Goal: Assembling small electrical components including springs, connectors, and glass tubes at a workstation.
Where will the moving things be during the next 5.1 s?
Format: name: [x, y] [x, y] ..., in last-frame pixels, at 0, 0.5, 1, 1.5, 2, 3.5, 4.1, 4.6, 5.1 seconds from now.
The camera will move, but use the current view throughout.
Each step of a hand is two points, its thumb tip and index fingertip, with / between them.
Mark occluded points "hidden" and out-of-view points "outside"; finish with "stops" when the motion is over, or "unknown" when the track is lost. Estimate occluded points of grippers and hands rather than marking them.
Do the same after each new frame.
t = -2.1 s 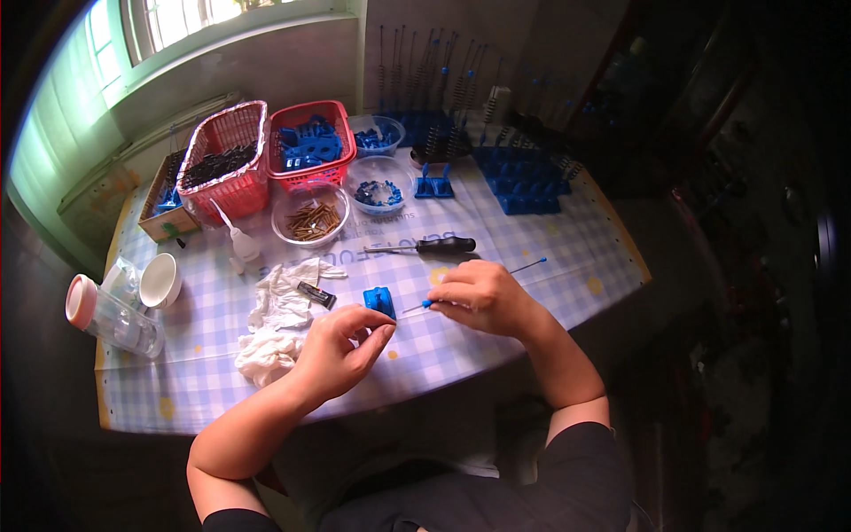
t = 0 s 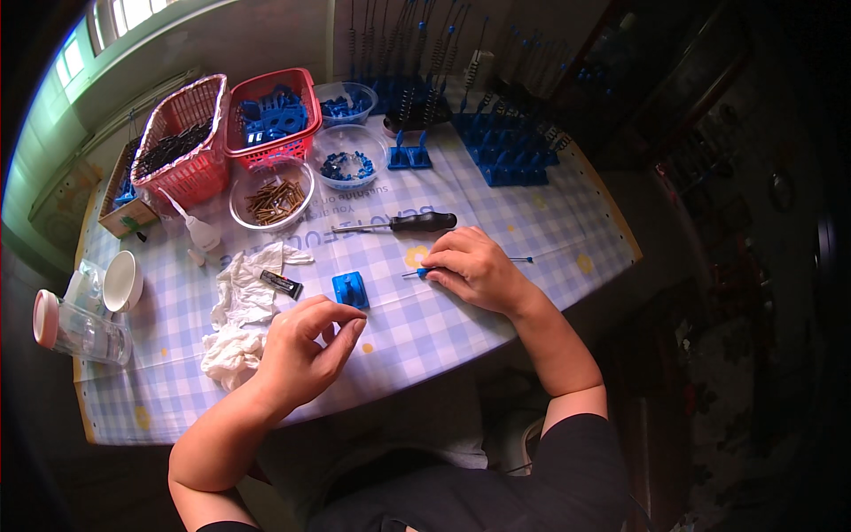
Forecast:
left hand: [360, 326]/[360, 319] [360, 327]/[360, 320] [360, 327]/[360, 320] [316, 287]/[313, 278] [295, 252]/[287, 273] [353, 298]/[359, 277] [345, 294]/[354, 278] [359, 302]/[344, 261] [346, 291]/[352, 264]
right hand: [434, 277]/[430, 264] [432, 277]/[431, 268] [432, 276]/[430, 268] [436, 275]/[432, 263] [375, 285]/[366, 265] [357, 265]/[353, 264] [380, 218]/[373, 216] [359, 276]/[354, 259] [365, 275]/[352, 262]

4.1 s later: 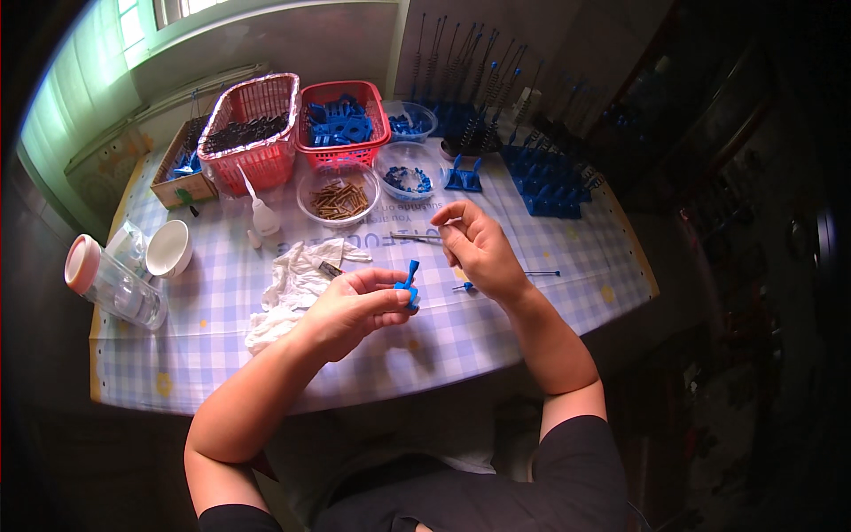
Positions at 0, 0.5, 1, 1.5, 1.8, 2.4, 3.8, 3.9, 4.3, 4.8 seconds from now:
left hand: [400, 292]/[407, 280] [414, 299]/[398, 264] [406, 288]/[407, 267] [410, 293]/[409, 274] [414, 301]/[409, 279] [405, 290]/[406, 274] stops
right hand: [439, 228]/[432, 227] [414, 277]/[409, 263] [421, 277]/[409, 265] [417, 268]/[408, 261] [417, 262]/[418, 267] [434, 233]/[428, 246] [415, 262]/[426, 255] [415, 262]/[424, 256] [429, 239]/[426, 237] [411, 275]/[403, 261]

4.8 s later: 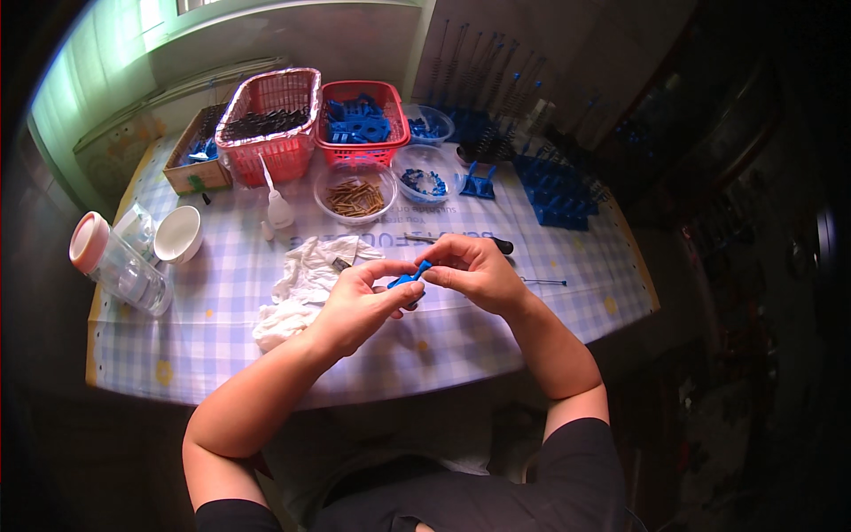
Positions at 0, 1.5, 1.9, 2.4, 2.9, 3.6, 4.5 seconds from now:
blue plastic base with post: [406, 281] [251, 223] [297, 242] [383, 259] [375, 266] hidden [376, 268]
white glue bottle with long nozzle: [278, 209] [275, 200] [355, 206] [468, 236] [458, 231] [459, 222] [460, 218]
left hand: [417, 286]/[419, 273] [247, 217]/[248, 207] [297, 233]/[301, 228] [385, 249]/[383, 248] [379, 259]/[377, 252] unknown
right hand: [426, 275]/[417, 261] [286, 214]/[295, 194] [368, 217]/[366, 193] [471, 245]/[469, 223] [470, 239]/[464, 216] [478, 225]/[469, 205] [479, 213]/[470, 201]

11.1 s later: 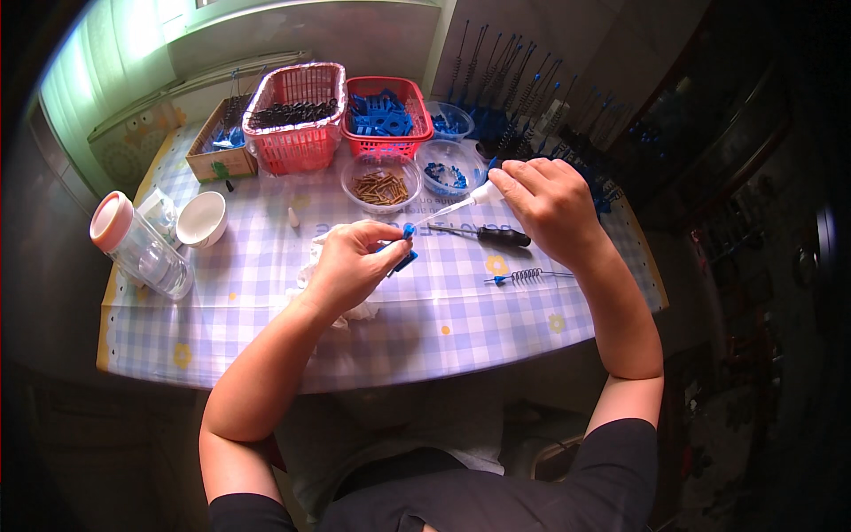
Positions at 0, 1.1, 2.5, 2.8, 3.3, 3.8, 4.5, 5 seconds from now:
metal rod with coil spring and blue tips: [529, 275] [529, 275] [529, 275] [529, 275] [529, 275] [529, 275] [529, 276] [506, 265]
blue plastic base with post: [403, 253] [404, 252] [399, 254] [394, 273] [367, 299] [383, 286] [427, 278] [421, 282]
white glue bottle with long nozzle: hidden [486, 194] [461, 172] [358, 172] [309, 191] stops
left hand: [407, 243]/[405, 239] [408, 244]/[406, 238] [402, 242]/[401, 235] [397, 271]/[398, 261] [368, 298]/[373, 284] [387, 283]/[390, 269] [434, 277]/[435, 272] [436, 282]/[431, 279]

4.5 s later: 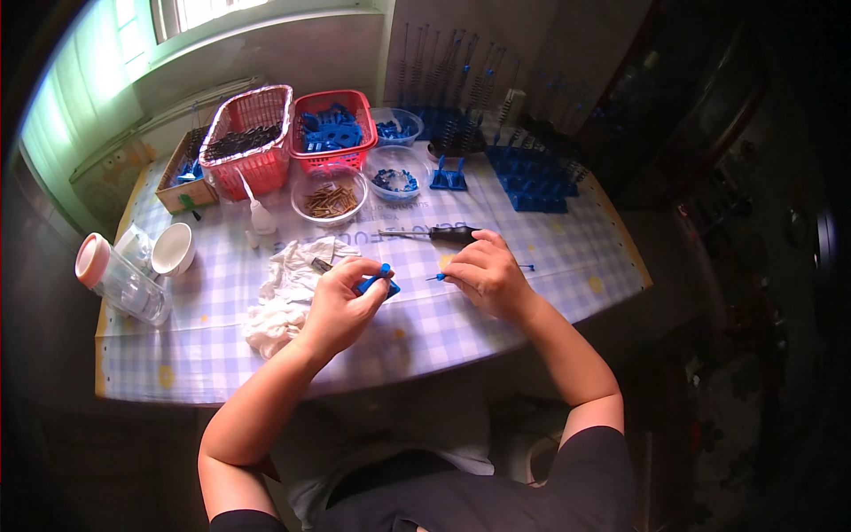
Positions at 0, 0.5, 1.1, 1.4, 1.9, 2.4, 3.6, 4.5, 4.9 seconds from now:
metal rod with coil spring and blue tips: [481, 271] [448, 263] [449, 267] [452, 266] [452, 267] [473, 227] [425, 204] [417, 198] [406, 204]
right hand: [448, 280]/[447, 272] [414, 279]/[410, 273] [417, 302]/[408, 294] [412, 274]/[399, 269] [413, 274]/[404, 267] [423, 256]/[416, 250] [393, 254]/[390, 246] [389, 254]/[389, 245] [385, 263]/[384, 251]

